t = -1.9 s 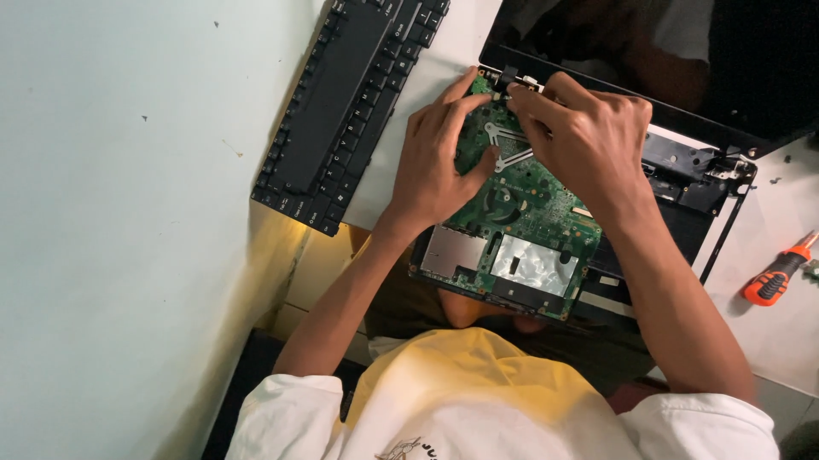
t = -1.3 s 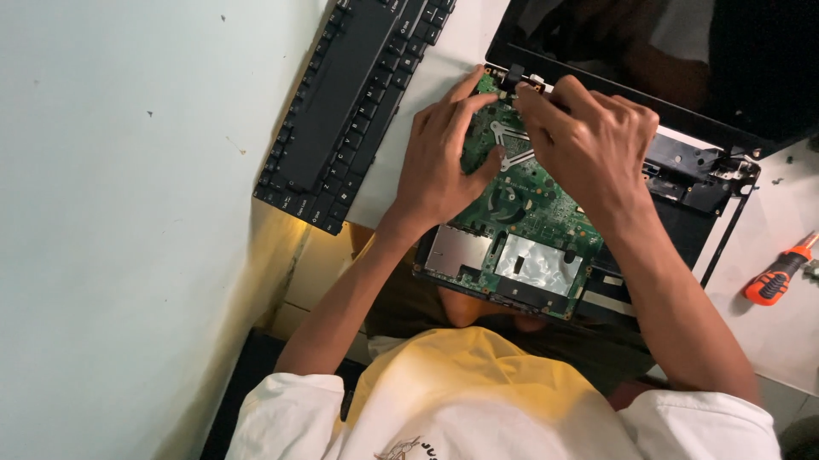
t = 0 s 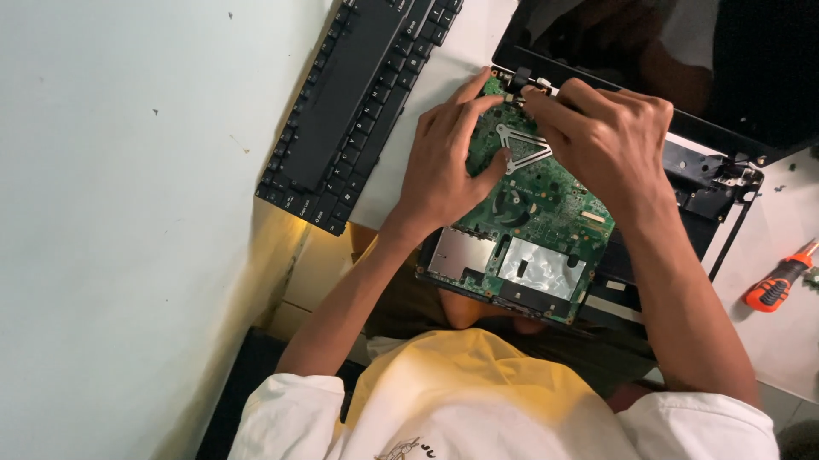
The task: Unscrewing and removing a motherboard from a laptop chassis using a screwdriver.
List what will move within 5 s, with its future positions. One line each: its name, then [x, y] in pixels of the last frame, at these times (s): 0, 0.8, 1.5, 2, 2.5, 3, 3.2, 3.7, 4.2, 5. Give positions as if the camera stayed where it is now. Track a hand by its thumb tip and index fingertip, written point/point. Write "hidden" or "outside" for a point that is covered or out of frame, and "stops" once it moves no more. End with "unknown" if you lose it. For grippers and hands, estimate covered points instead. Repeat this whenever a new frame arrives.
black cable with white connector: [509, 97] [509, 97] [509, 97] [509, 97] [509, 97] [521, 84] [526, 78] [539, 64] [541, 79] [542, 72]
left hand: [506, 149]/[505, 105] [506, 151]/[506, 103] [508, 147]/[506, 102] [508, 147]/[505, 103] [508, 147]/[507, 106] [523, 114]/[527, 79] [532, 89]/[530, 76] [538, 86]/[538, 68] [543, 90]/[537, 79] [533, 78]/[530, 70]
right hand: [535, 97]/[531, 106] [528, 102]/[527, 97] [541, 90]/[524, 95] [530, 100]/[528, 100] [580, 83]/[579, 68] [582, 81]/[591, 54] [584, 82]/[591, 59] [575, 89]/[583, 65] [575, 101]/[589, 76] [597, 176]/[640, 212]

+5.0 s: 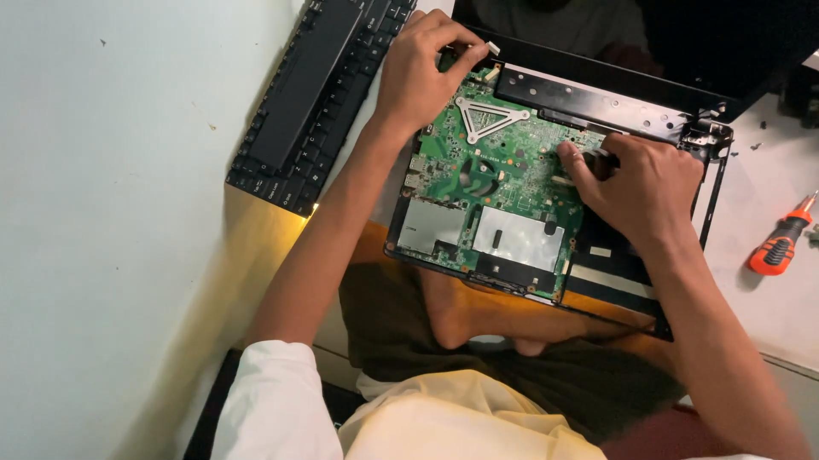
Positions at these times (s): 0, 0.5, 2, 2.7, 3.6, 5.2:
orange and black screwdriver: [783, 239] [783, 239] [783, 239] hidden [568, 79] [441, 33]
black curved tweezers: [607, 156] [600, 155] [650, 137] [782, 194] [730, 202] [730, 202]
left hand: [483, 49]/[480, 45] [454, 22]/[463, 50] [460, 28]/[463, 56] [486, 127]/[471, 62] [461, 113]/[445, 71] [465, 112]/[434, 65]
right hand: [563, 147]/[614, 181] [569, 146]/[610, 177] [664, 146]/[652, 140] [776, 196]/[769, 205] [574, 59]/[583, 65] [430, 41]/[451, 34]

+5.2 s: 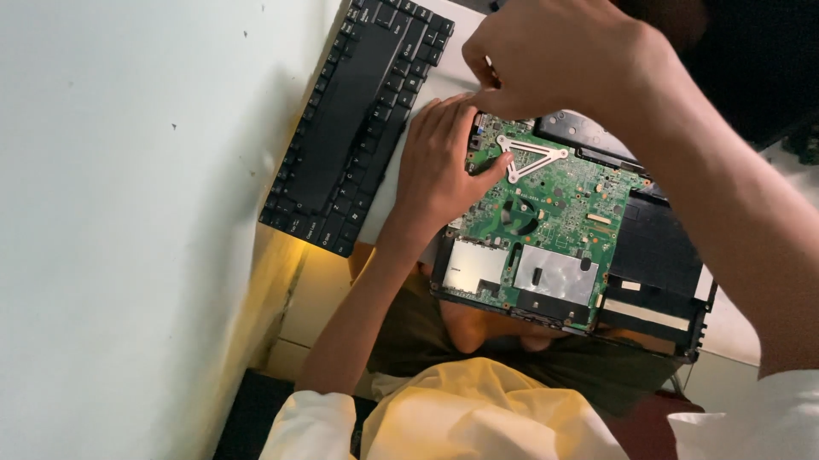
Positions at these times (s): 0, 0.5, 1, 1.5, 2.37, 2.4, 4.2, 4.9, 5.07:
orange and black screwdriver: [493, 73] [521, 85] [522, 90] [533, 72] [522, 65] [522, 63] [534, 61] stops
right hand: [483, 83]/[504, 76] [497, 55]/[544, 54] [513, 57]/[537, 43] [527, 83]/[525, 53] [496, 73]/[514, 41] [491, 64]/[518, 27] [510, 71]/[526, 51] [499, 78]/[526, 50] [484, 77]/[531, 59]

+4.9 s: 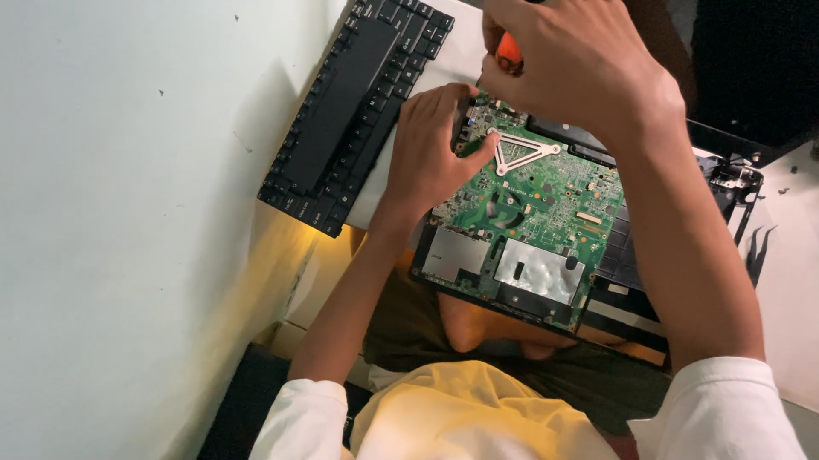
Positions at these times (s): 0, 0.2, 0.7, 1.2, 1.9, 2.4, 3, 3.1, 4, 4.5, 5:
orange and black screwdriver: [509, 51] [507, 51] [509, 54] [655, 162] outside [811, 258] [811, 241] [806, 237] outside [723, 127] [668, 144]
left hand: [495, 135]/[476, 99] [495, 133]/[474, 103] [495, 134]/[478, 100] [495, 136]/[493, 105] [506, 148]/[501, 116] [504, 146]/[499, 115] [501, 146]/[498, 114] [500, 146]/[496, 114] [496, 145]/[494, 115] [476, 131]/[477, 95] [457, 118]/[471, 104]
right hand: [483, 69]/[508, 41] [466, 67]/[513, 50] [497, 49]/[513, 44] unknown

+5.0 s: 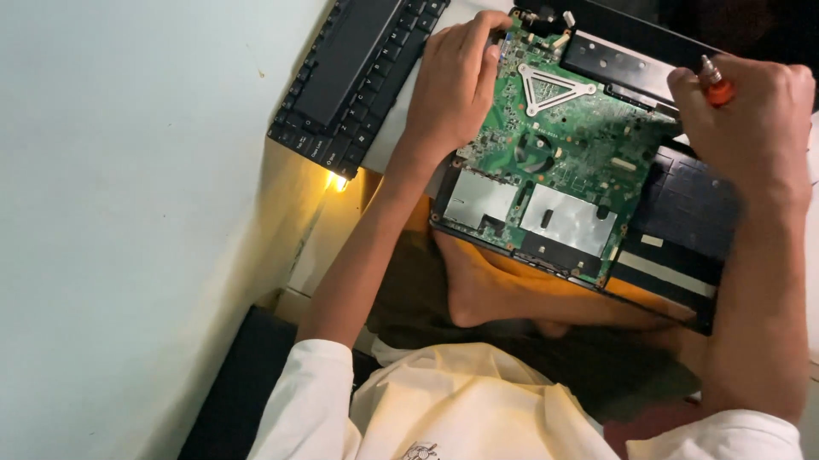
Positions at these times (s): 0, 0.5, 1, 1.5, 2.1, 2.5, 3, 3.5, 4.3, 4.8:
orange and black screwdriver: [718, 87] [711, 106] [706, 110] [698, 119] [695, 119] [700, 117] [696, 119] [702, 117] [695, 122] [705, 121]
left hand: [493, 47]/[510, 31] [501, 42]/[515, 25] [499, 40]/[511, 21] [488, 41]/[506, 48] [506, 59]/[500, 63] [500, 57]/[498, 66] stops
right hand: [679, 72]/[709, 112] [643, 117]/[678, 112] [640, 136]/[672, 115] [646, 136]/[677, 122] [642, 135]/[674, 124] [642, 142]/[671, 119] [640, 142]/[674, 132] [642, 142]/[676, 133] [645, 137]/[666, 140] [647, 140]/[666, 139]

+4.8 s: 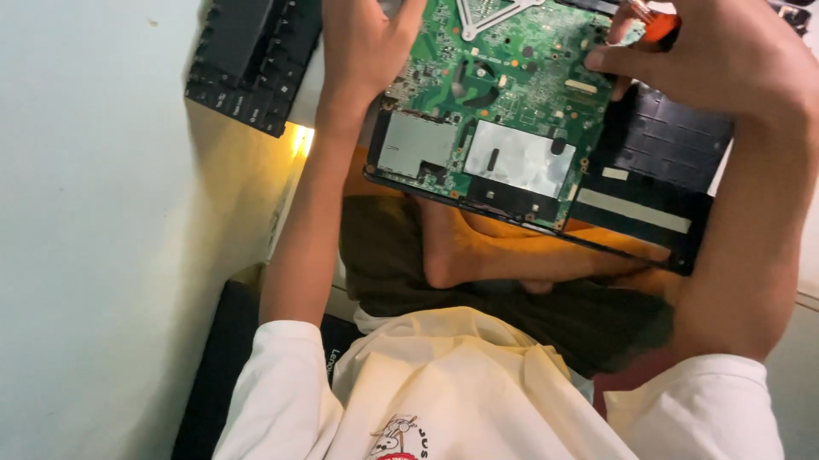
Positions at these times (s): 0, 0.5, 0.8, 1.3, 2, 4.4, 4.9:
orange and black screwdriver: [659, 26] [637, 42] [636, 43] [633, 44] [631, 46] hidden hidden
green laptop motherboard: [494, 89] [490, 87] [489, 90] [491, 84] [490, 83] outside outside
right hand: [596, 58]/[618, 54] [584, 77]/[602, 60] [582, 82]/[607, 59] [584, 82]/[602, 64] [568, 106]/[611, 53] outside unknown

